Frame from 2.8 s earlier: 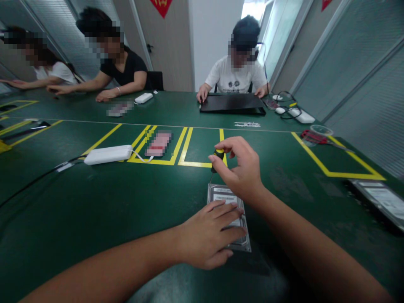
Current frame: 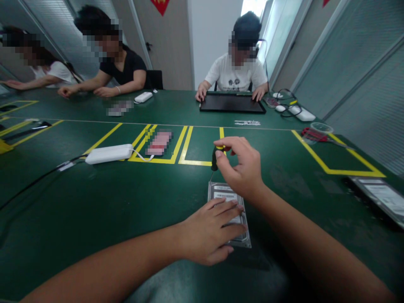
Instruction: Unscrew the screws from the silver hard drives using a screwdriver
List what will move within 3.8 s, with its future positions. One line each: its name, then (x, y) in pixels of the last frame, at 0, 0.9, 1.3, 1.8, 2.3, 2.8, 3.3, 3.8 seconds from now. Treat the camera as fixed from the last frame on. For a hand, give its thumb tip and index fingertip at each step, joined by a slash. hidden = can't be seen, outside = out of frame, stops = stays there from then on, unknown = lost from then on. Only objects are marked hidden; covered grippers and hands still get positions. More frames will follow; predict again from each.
left hand: (232, 252)/(246, 230) (231, 255)/(246, 231) (232, 256)/(246, 232) (232, 258)/(247, 231) (230, 258)/(247, 231) (231, 261)/(248, 230) (231, 252)/(248, 233) (227, 255)/(247, 233)

